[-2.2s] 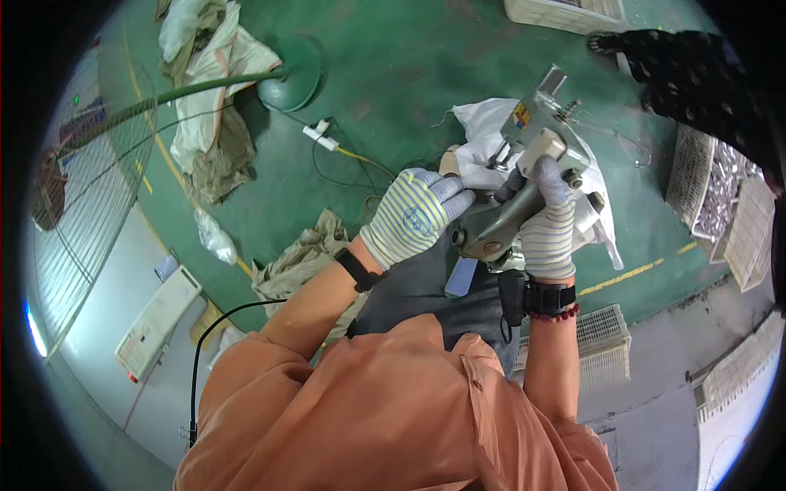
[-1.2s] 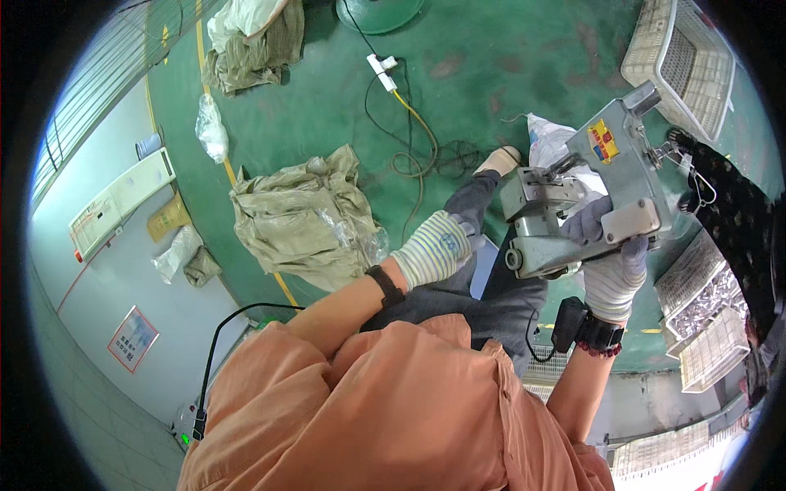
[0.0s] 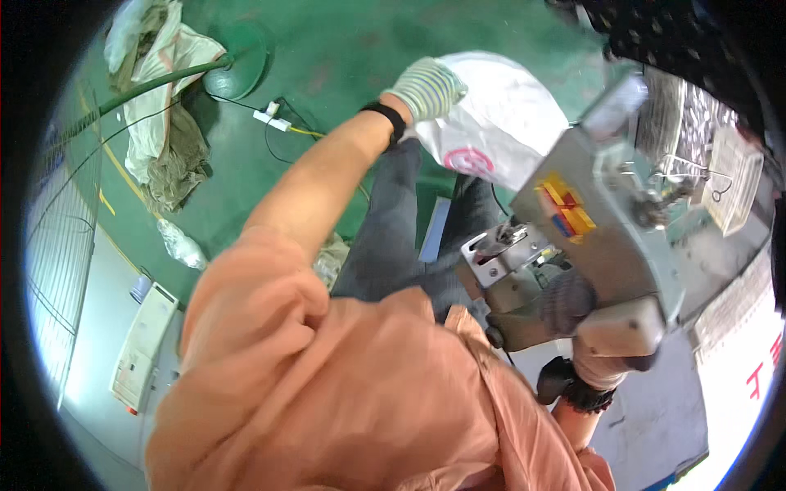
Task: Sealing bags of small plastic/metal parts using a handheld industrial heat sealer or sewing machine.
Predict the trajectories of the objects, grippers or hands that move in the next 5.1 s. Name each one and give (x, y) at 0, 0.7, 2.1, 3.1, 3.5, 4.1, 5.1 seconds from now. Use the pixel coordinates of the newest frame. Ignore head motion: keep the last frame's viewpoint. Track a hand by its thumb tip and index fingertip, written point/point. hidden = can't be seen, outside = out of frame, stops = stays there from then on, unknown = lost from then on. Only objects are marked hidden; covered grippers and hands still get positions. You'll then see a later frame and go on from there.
grey handheld bag sewing machine: (577, 233) (637, 328) (602, 311) (562, 289) (466, 206) (422, 172) (391, 110)
white woven sack with red logo: (489, 120) (497, 103) (466, 50) outside stops
white power strip with yellow cable: (271, 119) (271, 119) (271, 119) (271, 119) (271, 119) (271, 119) (276, 77)
left hand: (461, 100)/(458, 99) (483, 88)/(504, 64) (526, 46)/(546, 38) (473, 110)/(482, 109) (335, 82)/(331, 75) (256, 68)/(257, 62) (278, 71)/(274, 71)
right hand: (621, 305)/(607, 282) (606, 325)/(588, 308) (564, 328)/(548, 311) (530, 307)/(513, 291) (452, 203)/(446, 203) (446, 181)/(445, 180) (402, 140)/(400, 145)

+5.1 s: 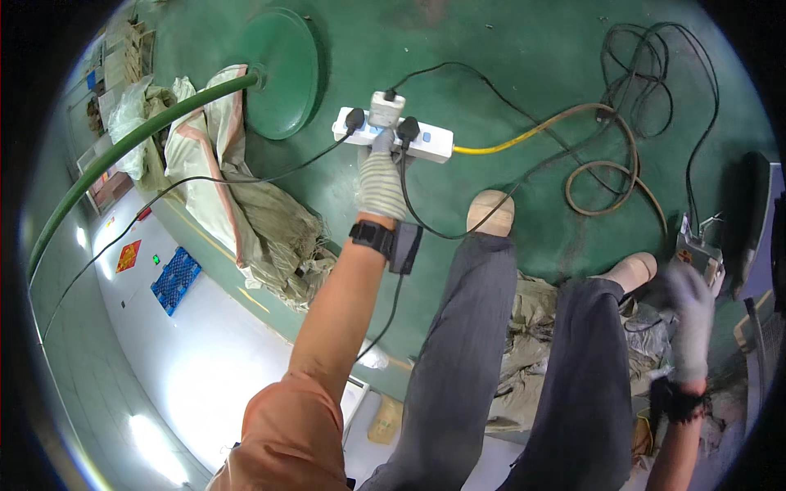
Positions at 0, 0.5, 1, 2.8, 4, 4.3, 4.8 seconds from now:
grey handheld bag sewing machine: (700, 260) (700, 260) (700, 260) hidden outside outside outside
white power strip with yellow cable: (393, 134) (426, 142) (375, 184) outside hidden hidden hidden
left hand: (387, 128)/(385, 123) (438, 168)/(442, 148) (385, 178)/(387, 167) outside outside outside outside
right hand: (683, 281)/(674, 281) (448, 171)/(460, 161) (592, 139)/(587, 134) outside outside outside outside

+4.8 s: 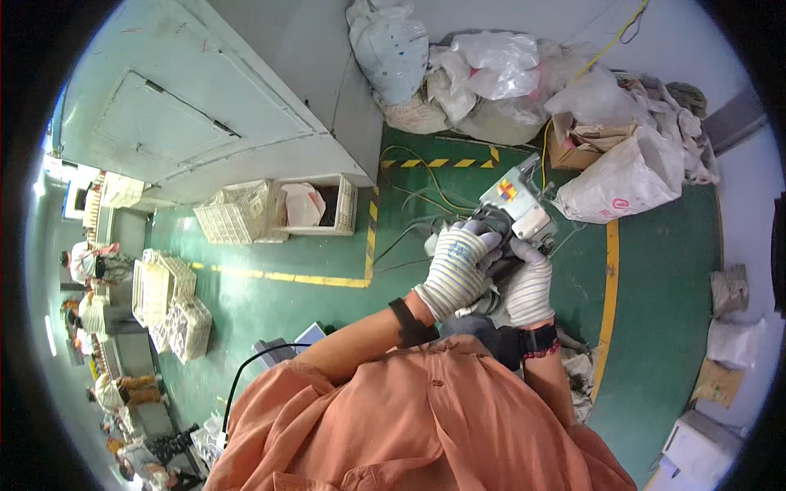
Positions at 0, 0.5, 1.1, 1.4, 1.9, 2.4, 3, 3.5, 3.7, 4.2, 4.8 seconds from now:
grey handheld bag sewing machine: (506, 227) (545, 93) hidden hidden hidden hidden hidden hidden hidden hidden hidden
left hand: (495, 253)/(498, 244) (525, 151)/(536, 120) (285, 32)/(281, 17) (261, 3)/outside (239, 4)/outside (235, 17)/(237, 4) (238, 23)/(240, 9) (234, 11)/outside (237, 17)/(235, 2) (269, 12)/(259, 4) (257, 50)/(226, 49)
right hand: (517, 240)/(509, 225) (525, 49)/(520, 38) unknown

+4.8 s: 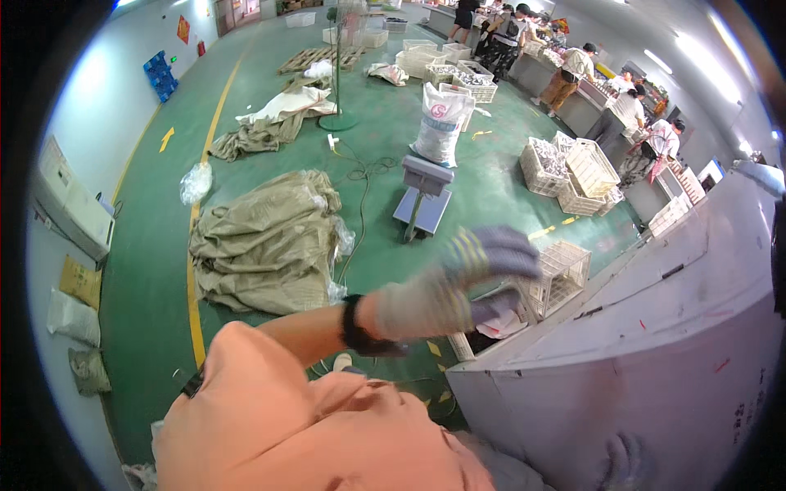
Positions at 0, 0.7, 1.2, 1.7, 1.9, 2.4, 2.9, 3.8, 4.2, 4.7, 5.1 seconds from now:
left hand: (514, 307)/(539, 276) (323, 86)/(329, 43) (435, 81)/(446, 67) (401, 199)/(403, 199) (414, 195)/(415, 196) (447, 198)/(445, 199) (490, 192)/(487, 195) (561, 163)/(559, 165) (593, 172)/(591, 173) (615, 170)/(612, 171) (630, 167)/(628, 168)
right hand: (593, 443)/(605, 423) (404, 249)/(404, 241) (461, 196)/(462, 199) (464, 180)/(465, 184) (466, 177)/(467, 181) (521, 175)/(521, 180) (561, 175)/(559, 178) (607, 173)/(607, 175) (634, 184)/(634, 185) (646, 178)/(644, 181) (651, 195)/(650, 197)

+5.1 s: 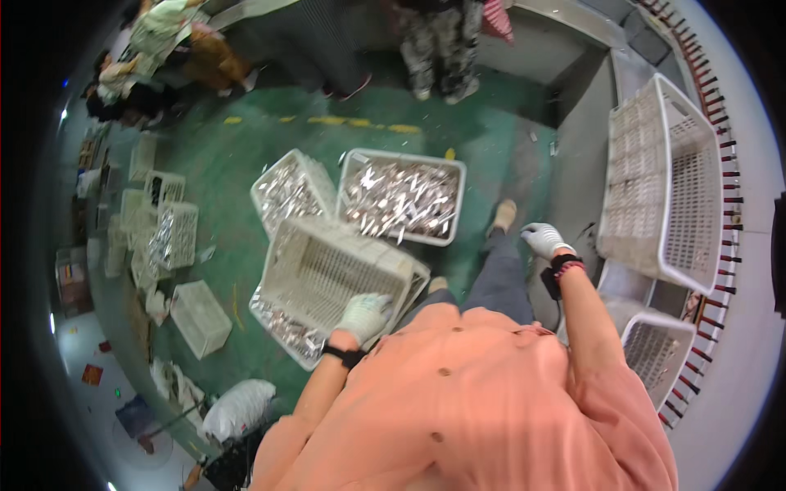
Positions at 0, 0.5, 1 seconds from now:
left hand: (391, 310)/(389, 301) (464, 178)/(459, 177) (499, 136)/(498, 128)
right hand: (522, 235)/(522, 233) (540, 124)/(537, 129) (549, 130)/(551, 130)

